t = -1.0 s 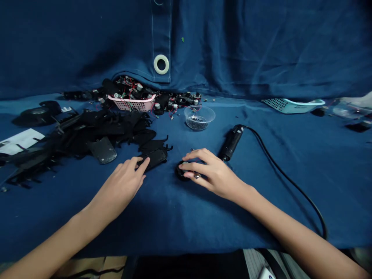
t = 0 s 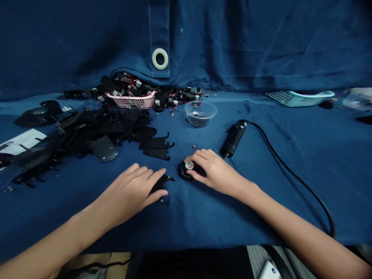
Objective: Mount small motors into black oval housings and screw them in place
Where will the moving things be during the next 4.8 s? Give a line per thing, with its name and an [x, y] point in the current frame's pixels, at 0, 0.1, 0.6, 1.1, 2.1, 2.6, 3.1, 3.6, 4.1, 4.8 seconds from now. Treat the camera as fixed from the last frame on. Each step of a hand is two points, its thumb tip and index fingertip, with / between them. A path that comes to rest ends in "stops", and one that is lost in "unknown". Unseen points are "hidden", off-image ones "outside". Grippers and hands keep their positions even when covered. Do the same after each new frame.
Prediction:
black oval housing plate with prongs: [158, 186] [156, 187] [168, 184] [175, 179] [177, 177] [177, 178] stops
small silver motor in black mount with red wires: [188, 169] [191, 171] [193, 176] stops
left hand: [163, 193]/[165, 169] [162, 213]/[171, 173] [177, 196]/[180, 169] [182, 192]/[184, 181] [186, 191]/[189, 180] [186, 191]/[189, 182] [169, 189]/[189, 183] [170, 189]/[189, 183] [169, 188]/[188, 183] [173, 194]/[188, 182]
right hand: [189, 171]/[186, 166] [193, 174]/[186, 167] [197, 180]/[189, 171] [197, 180]/[189, 173] [197, 180]/[189, 172] [194, 194]/[184, 166] [193, 198]/[183, 167] [194, 182]/[190, 174] [195, 183]/[190, 174] [193, 195]/[184, 168]

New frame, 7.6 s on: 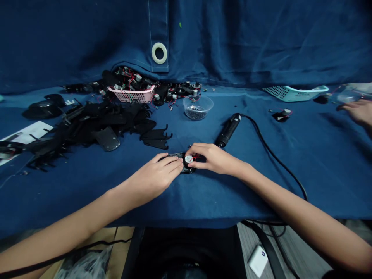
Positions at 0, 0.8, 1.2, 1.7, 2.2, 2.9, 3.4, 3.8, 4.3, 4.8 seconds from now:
left hand: [173, 175]/[185, 166] [173, 175]/[185, 166] [170, 175]/[184, 168] [174, 177]/[184, 166] [171, 175]/[180, 167] [166, 168]/[182, 167] stops
right hand: [189, 165]/[187, 160] [189, 166]/[186, 160] [187, 177]/[180, 152] [187, 176]/[181, 154] [188, 173]/[184, 150] [188, 166]/[185, 159] [188, 168]/[183, 150] [186, 174]/[181, 154] [186, 172]/[182, 153] [187, 166]/[187, 159]

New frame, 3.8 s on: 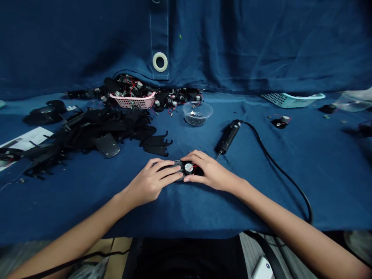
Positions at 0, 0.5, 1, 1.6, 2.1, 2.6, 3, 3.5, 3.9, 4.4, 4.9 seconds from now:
right hand: [186, 183]/[181, 163] [187, 181]/[182, 161] [187, 174]/[187, 167] [184, 186]/[179, 163] [187, 183]/[180, 159] [188, 182]/[180, 166] [182, 186]/[178, 161] [183, 186]/[179, 161] [185, 182]/[179, 159] [197, 170]/[194, 163] [193, 160]/[190, 159]

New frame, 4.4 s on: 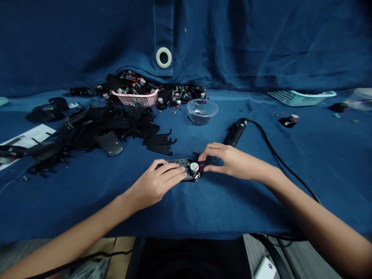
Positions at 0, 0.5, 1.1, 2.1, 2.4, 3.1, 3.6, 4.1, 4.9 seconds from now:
black oval housing plate with prongs: [180, 169] [180, 169] [179, 169] [179, 169] [179, 168] [179, 168] [180, 167] [180, 168] [196, 190]
small silver motor in black mount with red wires: [194, 169] [194, 169] [194, 169] [193, 168] [193, 168] [193, 168] [193, 167] [193, 167] [184, 167]
left hand: [172, 180]/[186, 176] [173, 179]/[186, 175] [172, 179]/[185, 175] [173, 180]/[186, 176] [172, 180]/[186, 176] [172, 179]/[186, 176] [172, 180]/[186, 176] [172, 183]/[187, 177] [184, 172]/[183, 164]
right hand: [203, 171]/[200, 163] [199, 160]/[195, 159] [192, 181]/[181, 164] [192, 186]/[186, 165] [192, 186]/[184, 160] [191, 188]/[184, 162] [192, 186]/[184, 155] [192, 183]/[186, 163] [231, 145]/[233, 138]

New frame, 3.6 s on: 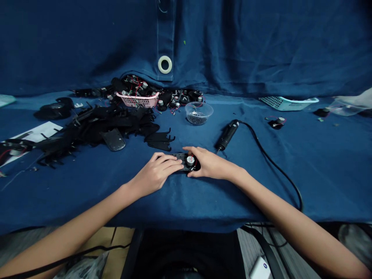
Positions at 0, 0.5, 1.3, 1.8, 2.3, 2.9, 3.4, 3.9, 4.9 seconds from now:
black oval housing plate with prongs: [178, 161] [178, 161] [193, 181] [194, 160] stops
small silver motor in black mount with red wires: [190, 161] [190, 161] [182, 160] [175, 161] stops
left hand: [171, 170]/[184, 167] [170, 173]/[184, 167] [181, 163]/[181, 157] [171, 159]/[170, 151] [188, 113]/[188, 115] [196, 121]/[202, 116] [200, 117]/[198, 117] [202, 117]/[197, 116] [201, 109]/[202, 110]
right hand: [189, 176]/[181, 149] [188, 173]/[183, 155] [224, 142]/[226, 136] [224, 138]/[227, 133] [220, 134]/[230, 147] stops

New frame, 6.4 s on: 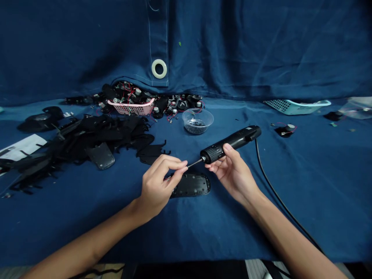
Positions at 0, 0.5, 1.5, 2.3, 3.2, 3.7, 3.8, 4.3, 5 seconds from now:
black corded electric screwdriver: [229, 144] [229, 144] [225, 147] [226, 147] [225, 148] [219, 149] stops
tiny screw: [188, 167] [189, 166] [187, 166] [186, 166] [190, 156] [185, 153] stops
left hand: [182, 168]/[185, 168] [185, 168]/[186, 170] [187, 170]/[186, 166] [181, 169]/[181, 165] [182, 162]/[181, 156] [169, 204]/[170, 175] [170, 197]/[171, 172] [174, 195]/[176, 171] [169, 198]/[175, 176]
right hand: [224, 144]/[213, 154] [222, 145]/[211, 154] [218, 148]/[209, 157] [220, 146]/[210, 157] [215, 145]/[215, 155] [214, 152]/[212, 160] [211, 155]/[210, 156] [181, 200]/[178, 173] [179, 200]/[175, 176]

